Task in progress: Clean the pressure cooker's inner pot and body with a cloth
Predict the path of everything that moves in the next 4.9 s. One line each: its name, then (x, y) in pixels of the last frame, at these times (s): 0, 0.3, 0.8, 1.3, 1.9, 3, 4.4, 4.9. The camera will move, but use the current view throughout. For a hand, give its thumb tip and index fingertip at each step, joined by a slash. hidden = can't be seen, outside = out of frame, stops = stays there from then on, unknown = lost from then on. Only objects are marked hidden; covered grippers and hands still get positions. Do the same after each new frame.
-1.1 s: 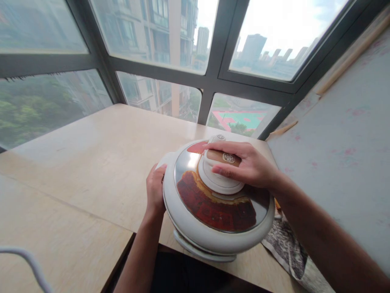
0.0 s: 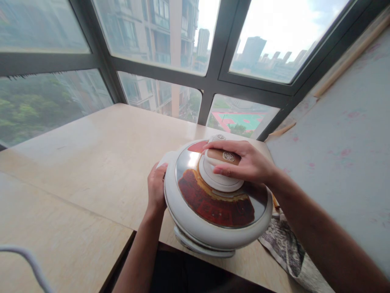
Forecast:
right hand: (211, 171)/(200, 151) (212, 171)/(200, 150) (213, 170)/(201, 150) (215, 168)/(201, 152) (215, 166)/(202, 151) (205, 163)/(205, 154) (209, 162)/(204, 151) (208, 158)/(205, 149)

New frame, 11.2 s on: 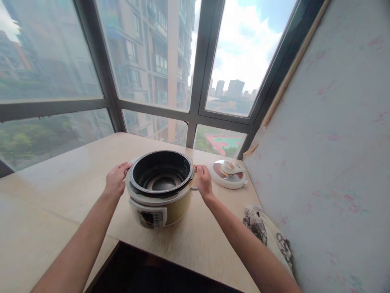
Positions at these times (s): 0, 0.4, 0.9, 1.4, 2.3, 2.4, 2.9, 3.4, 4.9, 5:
gold inner pot with black lining: (161, 175) (163, 176) (161, 175) (177, 149) (232, 234) (228, 232) (224, 229) stops
white and gray patterned cloth: (266, 234) (266, 234) (266, 234) (266, 234) (266, 234) (266, 234) (266, 234) (266, 234) (303, 260) (308, 254)
right hand: (199, 167)/(194, 169) (185, 168)/(188, 173) (190, 170)/(189, 173) (227, 147)/(224, 134) (265, 237)/(265, 228) (259, 234)/(260, 225) (252, 228)/(253, 219) (264, 229)/(258, 218) (305, 249)/(314, 235) (315, 249)/(326, 234)

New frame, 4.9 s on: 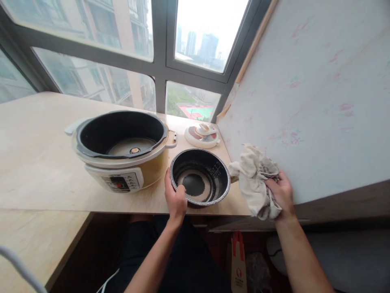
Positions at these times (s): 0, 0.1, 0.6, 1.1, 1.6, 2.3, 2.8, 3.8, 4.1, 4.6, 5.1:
white and gray patterned cloth: (257, 181) (262, 175) (203, 171) (198, 183) (212, 180) (195, 185) (204, 193) (190, 182) (195, 195) (239, 185) (267, 209)
right hand: (259, 175)/(265, 166) (267, 172)/(274, 162) (206, 162)/(199, 152) (188, 187)/(183, 176) (204, 194)/(199, 199) (186, 172)/(181, 168) (199, 194)/(192, 195) (180, 170)/(181, 171) (192, 194)/(190, 194) (243, 181)/(245, 175) (269, 204)/(283, 186)

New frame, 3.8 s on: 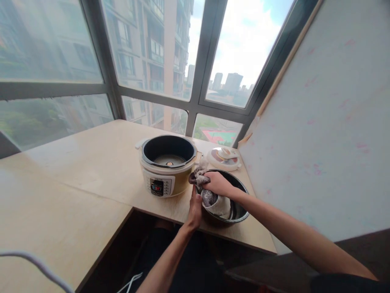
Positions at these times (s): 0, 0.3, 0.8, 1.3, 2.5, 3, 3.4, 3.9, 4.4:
gold inner pot with black lining: (223, 198) (223, 195) (220, 196) (220, 196) (223, 189) (222, 191) (222, 190) (223, 186) (226, 187)
white and gray patterned cloth: (211, 195) (216, 206) (261, 207) (290, 241) (262, 219) (262, 222) (256, 214) (248, 203) (253, 197)
left hand: (197, 193)/(197, 182) (191, 193)/(201, 186) (198, 200)/(195, 187) (231, 220)/(232, 208) (235, 189)/(231, 196) (231, 196)/(230, 202) (228, 193)/(227, 200) (233, 175)/(226, 183) (229, 173)/(219, 183)
right hand: (204, 184)/(204, 185) (213, 205)/(211, 205) (262, 202)/(265, 199) (290, 232)/(309, 218) (263, 214)/(268, 197) (264, 215)/(269, 201) unknown

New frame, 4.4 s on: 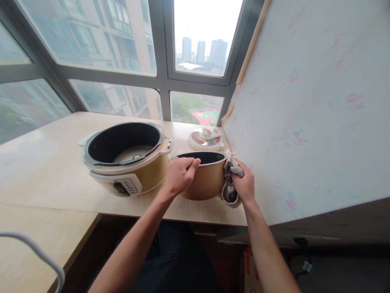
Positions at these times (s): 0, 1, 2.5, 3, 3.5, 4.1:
gold inner pot with black lining: (202, 175) (205, 183) (215, 166) (219, 168) (219, 172) (208, 191)
white and gray patterned cloth: (231, 181) (246, 189) (221, 227) hidden hidden (248, 169)
left hand: (198, 160)/(188, 174) (180, 154)/(172, 170) unknown
right hand: (231, 172)/(229, 159) (245, 187)/(247, 166) (232, 197)/(218, 195) unknown

